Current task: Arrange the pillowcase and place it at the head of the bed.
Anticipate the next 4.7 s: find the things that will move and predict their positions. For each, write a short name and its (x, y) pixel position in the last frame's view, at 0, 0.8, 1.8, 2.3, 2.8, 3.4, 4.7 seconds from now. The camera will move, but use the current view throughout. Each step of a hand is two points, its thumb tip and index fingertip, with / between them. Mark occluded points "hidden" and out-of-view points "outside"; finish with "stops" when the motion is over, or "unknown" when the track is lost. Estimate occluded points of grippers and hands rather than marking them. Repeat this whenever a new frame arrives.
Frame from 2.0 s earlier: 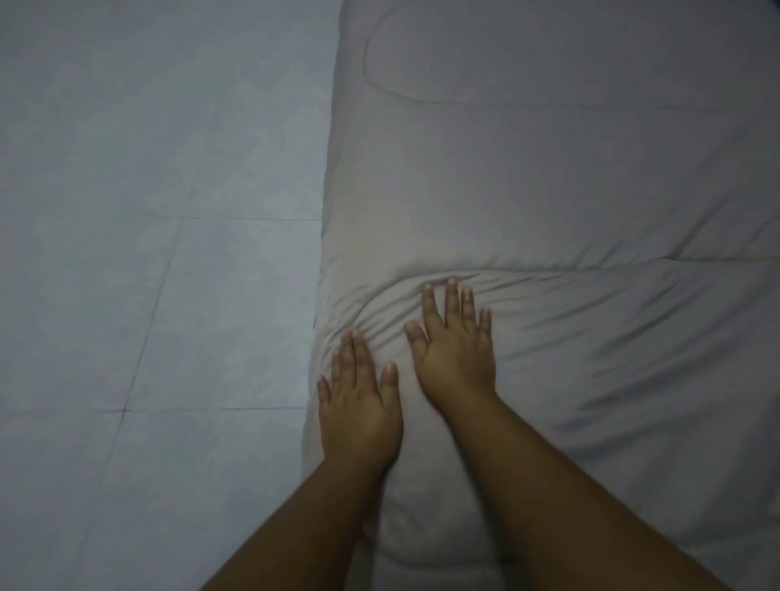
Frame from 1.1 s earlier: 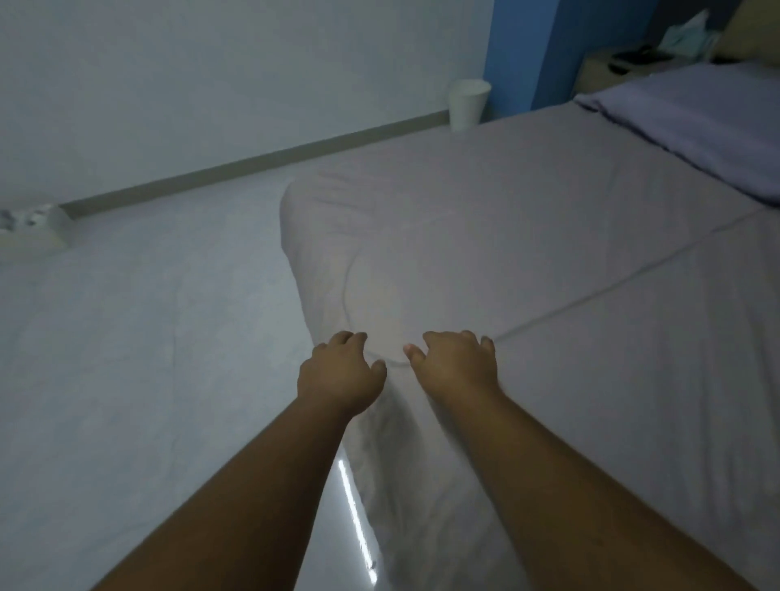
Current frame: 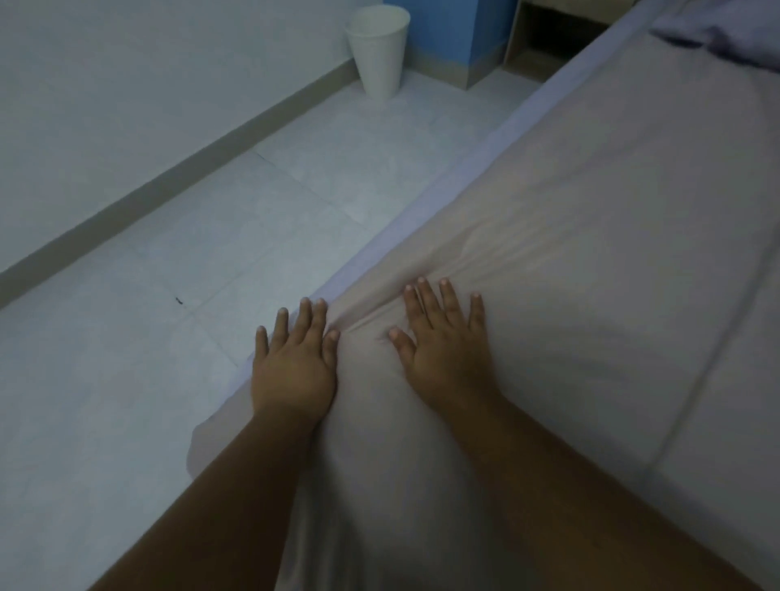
left hand: (327, 326)/(312, 291) (472, 199)/(482, 179) (560, 55)/(560, 70) outside outside outside outside
right hand: (389, 327)/(408, 292) (475, 216)/(522, 210) (582, 53)/(591, 91) outside outside outside outside

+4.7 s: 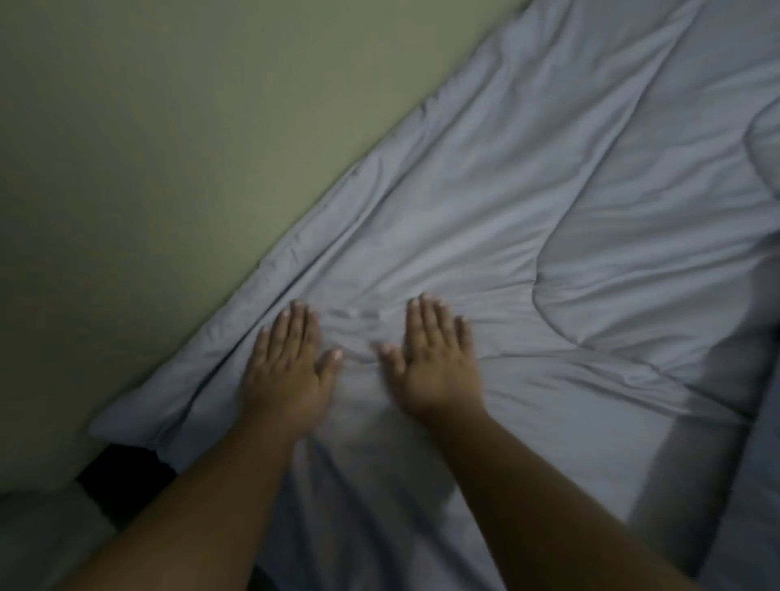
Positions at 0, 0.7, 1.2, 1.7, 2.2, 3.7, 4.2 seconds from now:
pillow in lavender pillowcase: (756, 512) (756, 512) outside outside outside outside (737, 399)
left hand: (334, 350)/(305, 308) outside outside outside outside outside outside/(726, 194)
right hand: (387, 345)/(416, 308) outside outside outside outside outside outside

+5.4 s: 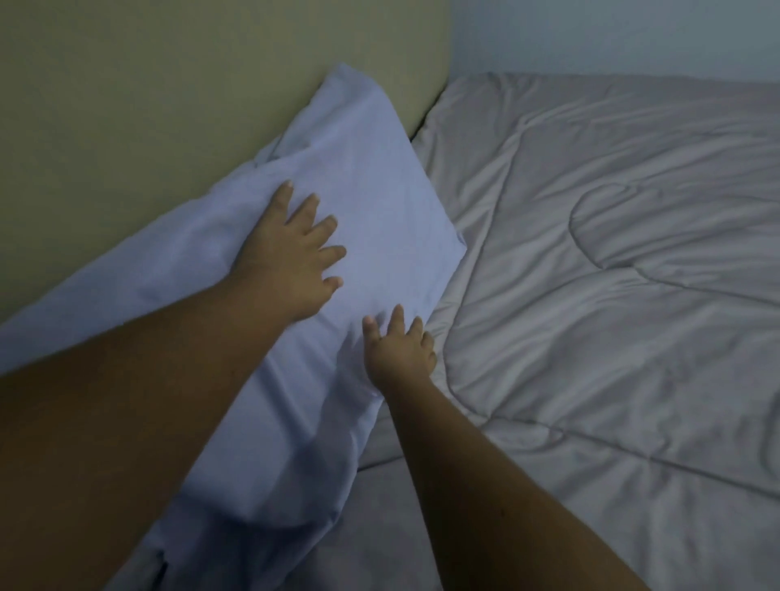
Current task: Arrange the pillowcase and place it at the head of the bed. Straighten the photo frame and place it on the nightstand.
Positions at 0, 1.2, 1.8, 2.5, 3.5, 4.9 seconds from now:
pillow in lavender pillowcase: (286, 341) outside outside hidden hidden hidden
left hand: (345, 277)/(349, 236) outside outside outside unknown
right hand: (371, 315)/(404, 305) outside outside outside outside outside

